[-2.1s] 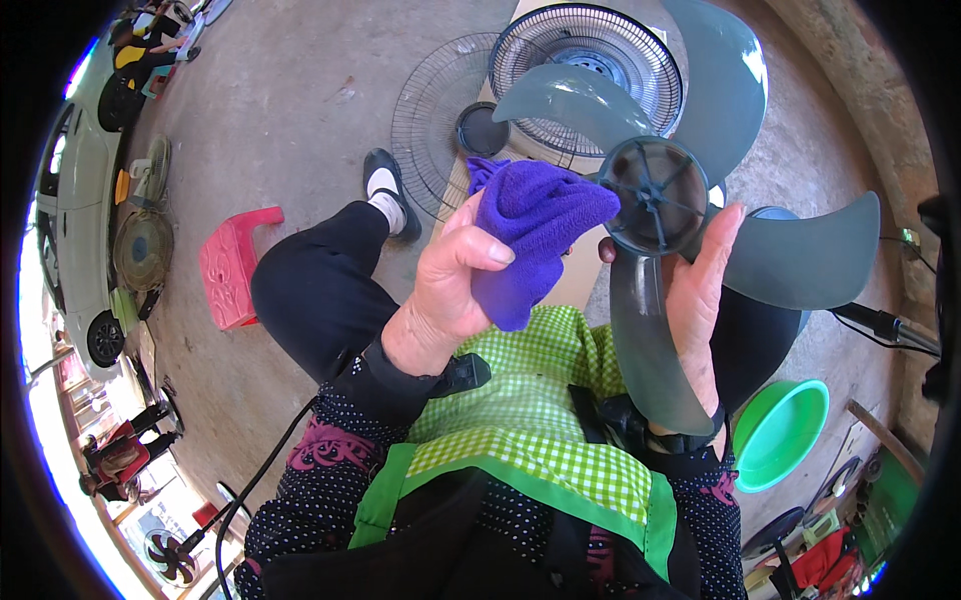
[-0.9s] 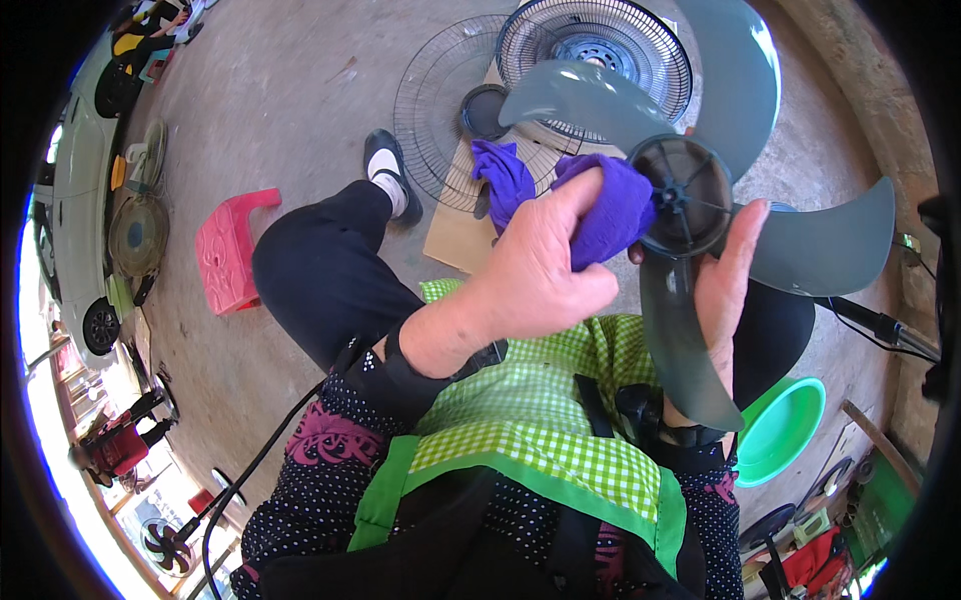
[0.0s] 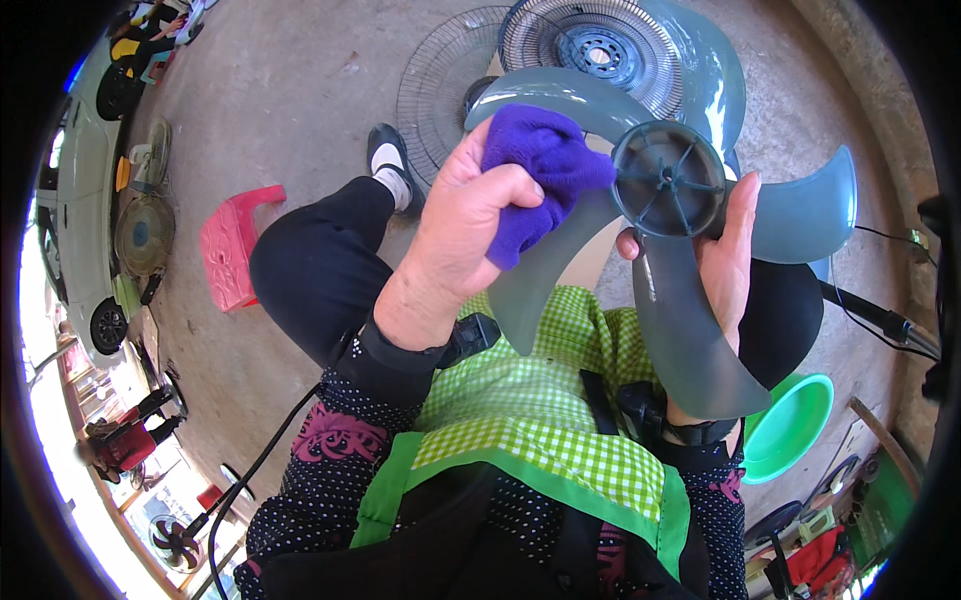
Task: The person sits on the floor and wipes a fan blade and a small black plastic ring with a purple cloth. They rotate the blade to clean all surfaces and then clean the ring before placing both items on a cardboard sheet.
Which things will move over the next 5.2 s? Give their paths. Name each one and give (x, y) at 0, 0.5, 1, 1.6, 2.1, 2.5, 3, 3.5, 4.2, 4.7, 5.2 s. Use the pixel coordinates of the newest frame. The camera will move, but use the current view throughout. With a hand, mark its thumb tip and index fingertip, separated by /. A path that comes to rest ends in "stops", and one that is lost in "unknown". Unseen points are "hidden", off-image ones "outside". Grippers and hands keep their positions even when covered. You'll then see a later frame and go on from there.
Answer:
blue-grey five-blade fan propeller: (667, 178) (663, 180) (630, 203) (683, 186) (646, 204) (614, 217) (607, 228) (573, 153) (607, 184) (618, 180) (586, 213)
purple cloth: (541, 172) (486, 146) (542, 194) (394, 119) (419, 94) (581, 175) (570, 202) (531, 148) (565, 172) (479, 140) (561, 153)
left hand: (537, 193)/(564, 128) (490, 194)/(485, 86) (531, 224)/(563, 197) (304, 113)/(305, 84) (361, 97)/(405, 60) (577, 189)/(605, 168) (587, 192)/(590, 171) (538, 125)/(541, 151) (577, 160)/(575, 182) (490, 111)/(509, 114) (553, 174)/(558, 150)
right hand: (754, 180)/(668, 143) (745, 179)/(642, 141) (720, 185)/(624, 160) (765, 191)/(689, 151) (722, 189)/(648, 180) (670, 188)/(611, 188) (678, 195)/(610, 206) (615, 219)/(601, 182) (599, 222)/(605, 176) (620, 220)/(620, 176) (594, 244)/(589, 202)

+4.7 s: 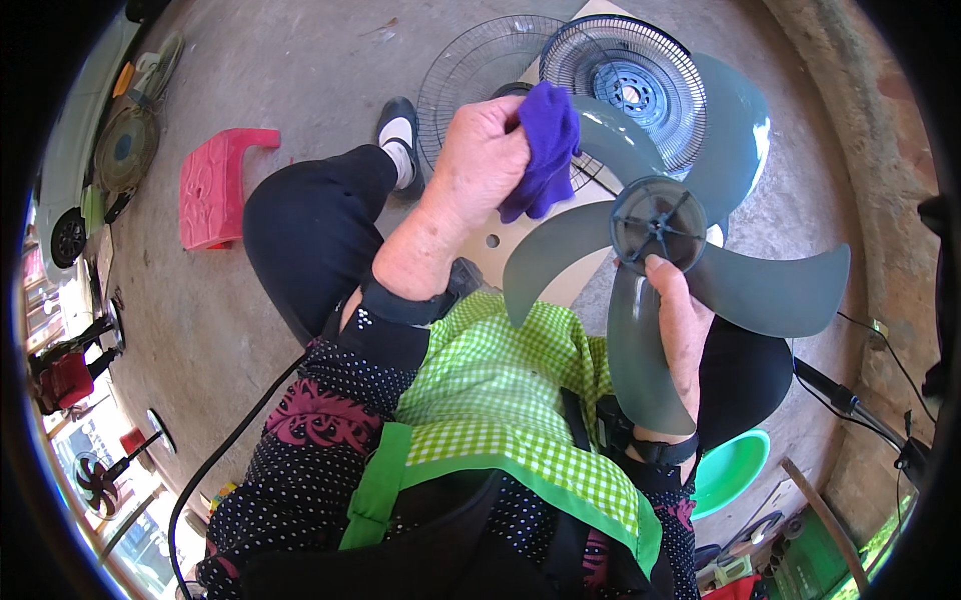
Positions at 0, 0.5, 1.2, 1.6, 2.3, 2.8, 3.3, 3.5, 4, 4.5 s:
blue-grey five-blade fan propeller: (658, 225) (620, 246) (638, 229) (655, 239) (686, 223) (681, 233) (672, 230) (703, 224) (703, 229) (672, 233)
purple cloth: (545, 150) (613, 185) (584, 140) (644, 201) (522, 135) (661, 175) (638, 187) (563, 146) (664, 182) (635, 208)
left hand: (568, 127)/(579, 135) (600, 202)/(611, 182) (586, 155)/(605, 136) (636, 248)/(655, 230) (496, 90)/(522, 91) (629, 224)/(665, 205) (611, 212)/(614, 181) (549, 147)/(550, 110) (632, 228)/(659, 197) (600, 239)/(614, 233)
right hand: (654, 261)/(657, 222) (621, 275)/(623, 236) (635, 269)/(641, 222) (627, 252)/(651, 222) (684, 258)/(677, 226) (672, 264)/(668, 234) (662, 260)/(666, 224) (698, 256)/(679, 227) (693, 267)/(676, 235) (650, 268)/(661, 225)

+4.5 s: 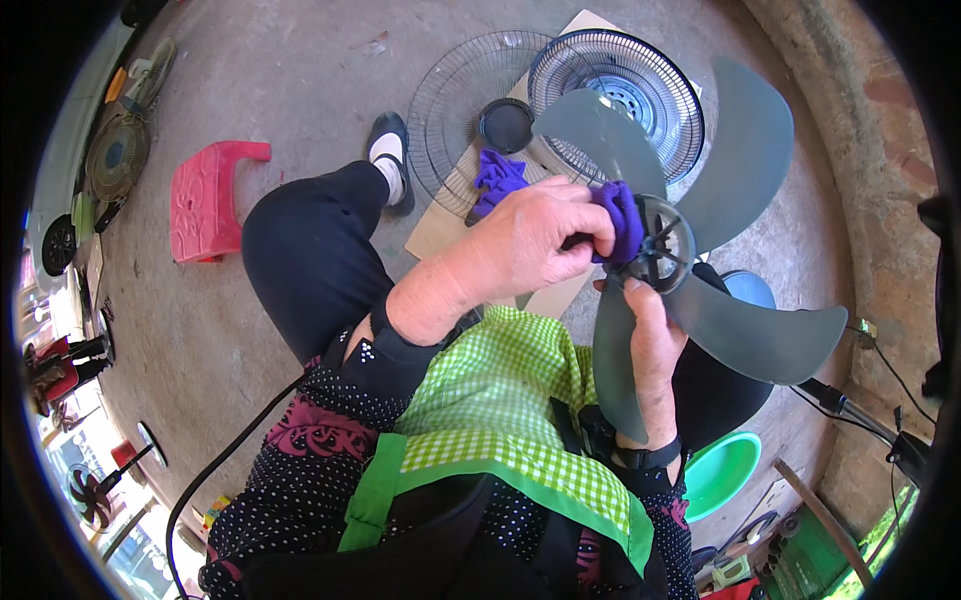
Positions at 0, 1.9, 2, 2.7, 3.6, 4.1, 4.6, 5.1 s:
blue-grey five-blade fan propeller: (653, 244) (696, 268) (695, 268) (690, 257) (756, 286) (662, 282) (544, 312) (557, 303)
purple cloth: (617, 222) (470, 180) (447, 198) (591, 217) (550, 294) (611, 240) (508, 172) (470, 173)
left hand: (584, 252)/(597, 246) (487, 209)/(473, 176) (478, 214)/(465, 186) (584, 230)/(599, 188) (545, 306)/(542, 259) (589, 292)/(574, 209) (511, 150)/(485, 117) (468, 143)/(467, 135)
right hand: (632, 279)/(642, 237) (694, 313)/(694, 230) (694, 312)/(694, 231) (668, 301)/(663, 268) (744, 330)/(762, 245) (631, 321)/(685, 229) (535, 345)/(539, 269) (559, 335)/(567, 247)

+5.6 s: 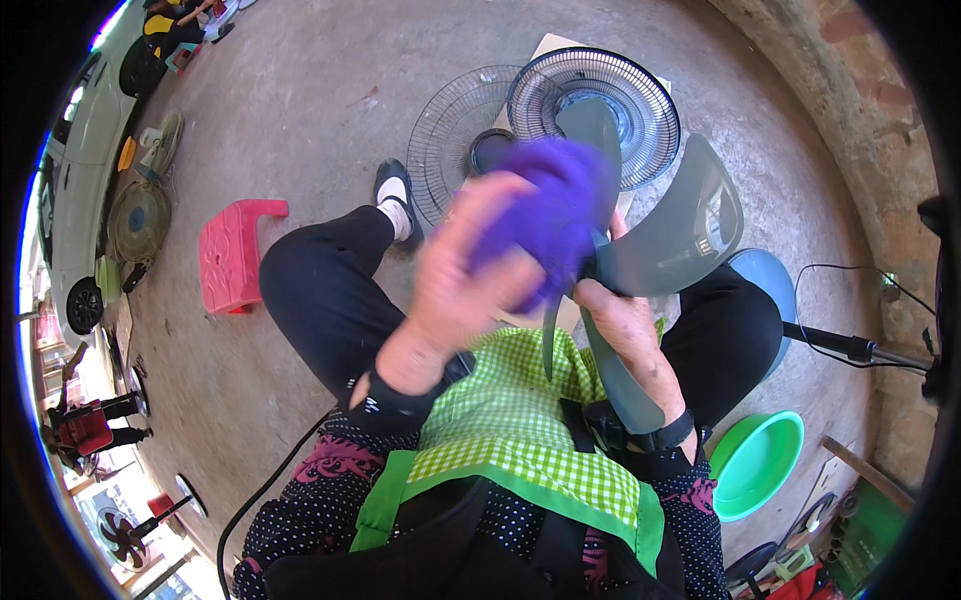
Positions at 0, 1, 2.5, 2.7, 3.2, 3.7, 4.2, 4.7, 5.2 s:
blue-grey five-blade fan propeller: (604, 267) (594, 246) (559, 239) (571, 250) (588, 253) (589, 263) (583, 268) (581, 267) (577, 280)
purple cloth: (550, 214) (441, 214) (405, 256) (413, 256) (372, 204) (536, 218) (482, 134) (481, 117) (553, 174)
left hand: (529, 260)/(520, 198) (390, 163)/(455, 158) (385, 167)/(405, 166) (400, 170)/(419, 169) (330, 151)/(355, 144) (523, 265)/(541, 216) (466, 145)/(480, 111) (462, 166)/(465, 122) (582, 221)/(610, 189)
right hand: (572, 280)/(593, 212) (602, 233)/(601, 168) (649, 319)/(599, 247) (674, 310)/(603, 246) (596, 286)/(582, 259) (600, 306)/(578, 245) (595, 312)/(571, 263) (594, 304)/(591, 235) (588, 320)/(577, 248)

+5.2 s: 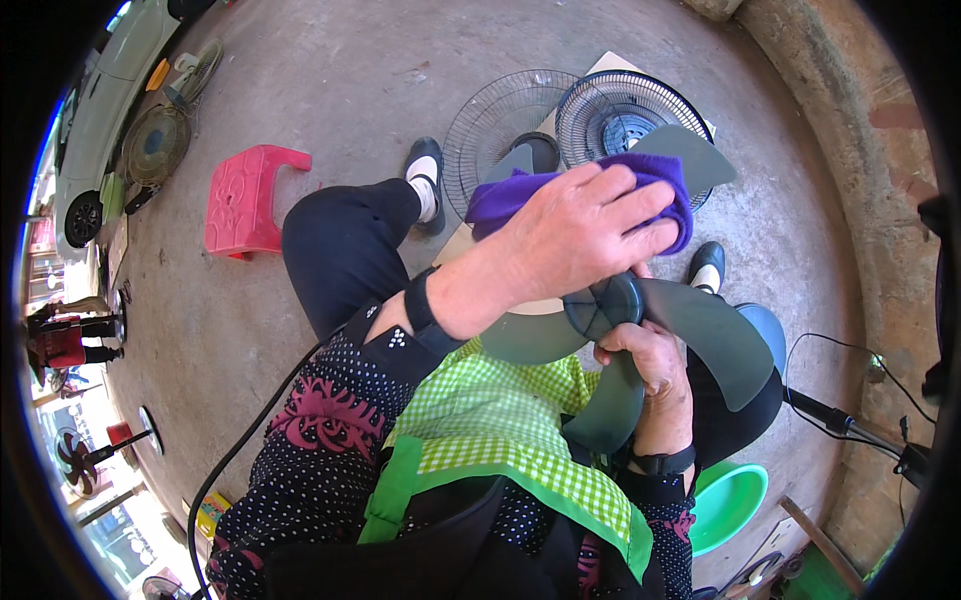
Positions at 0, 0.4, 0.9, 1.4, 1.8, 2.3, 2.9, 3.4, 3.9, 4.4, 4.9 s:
blue-grey five-blade fan propeller: (605, 300) (601, 301) (625, 293) (649, 274) (629, 281) (637, 289) (631, 292) (616, 280) (631, 279) (639, 258) (674, 260)
purple cloth: (616, 198) (588, 170) (599, 196) (567, 283) (390, 120) (618, 258) (631, 294) (525, 219) (672, 285) (694, 345) (516, 224)
left hand: (631, 248)/(666, 227) (682, 176)/(709, 161) (611, 263)/(644, 242) (556, 332)/(584, 310) (270, 90)/(284, 35) (641, 304)/(655, 272) (620, 315)/(621, 301) (509, 209)/(532, 184) (686, 313)/(711, 274) (702, 480)/(732, 473) (490, 245)/(534, 185)
right hand: (609, 341)/(610, 270) (608, 338)/(622, 260) (632, 325)/(641, 246) (658, 310)/(681, 230) (632, 319)/(629, 253) (607, 309)/(601, 280) (585, 330)/(588, 286) (609, 333)/(600, 261) (624, 295)/(635, 251) (691, 313)/(696, 275) (667, 290)/(668, 261)

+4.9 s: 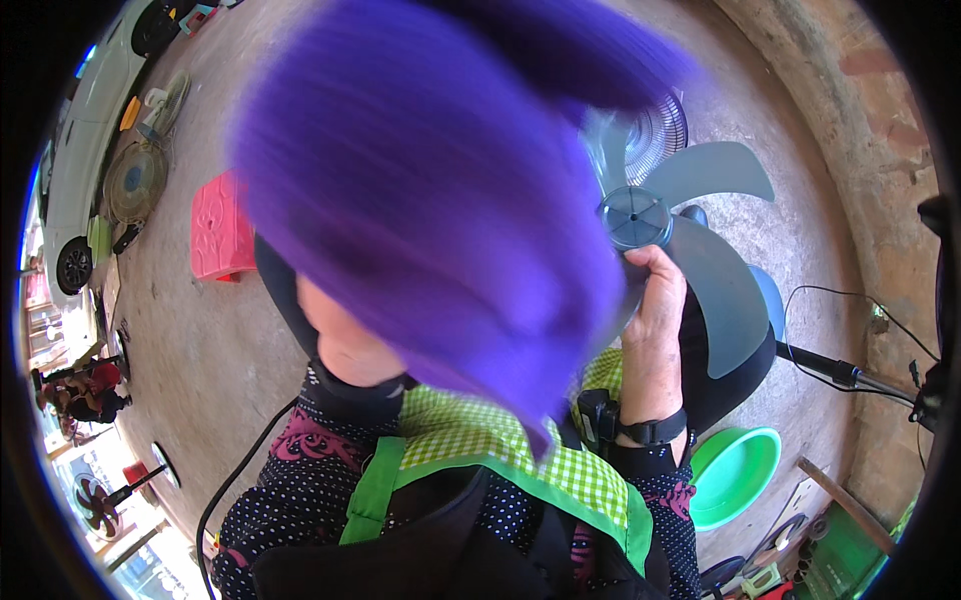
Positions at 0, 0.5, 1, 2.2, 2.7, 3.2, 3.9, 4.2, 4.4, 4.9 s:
blue-grey five-blade fan propeller: (635, 217) (638, 226) (631, 218) (688, 206) (598, 116) (483, 130) stops
purple cloth: (443, 195) (618, 229) (583, 256) (545, 366) (537, 310) (505, 250) (504, 285) (498, 291) (504, 287) (567, 250)
small black plastic ring: hidden hidden hidden (537, 257) (537, 257) (537, 257) (544, 271) (542, 271) (568, 260) (607, 233)
left hand: (418, 218)/(458, 155) (608, 288)/(639, 260) (575, 304)/(592, 281) (602, 344)/(611, 344) (567, 266)/(589, 251) (501, 195)/(516, 204) (512, 244)/(516, 269) (524, 299)/(513, 309) (529, 283)/(525, 289) (590, 227)/(593, 207)
right hand: (641, 253)/(638, 224) (674, 235)/(650, 217) (686, 224)/(661, 215) (741, 242)/(715, 212) (708, 222)/(687, 195) (607, 226)/(613, 212) (551, 288)/(551, 258) (549, 286)/(549, 255) (557, 275)/(573, 254) (586, 251)/(611, 220)

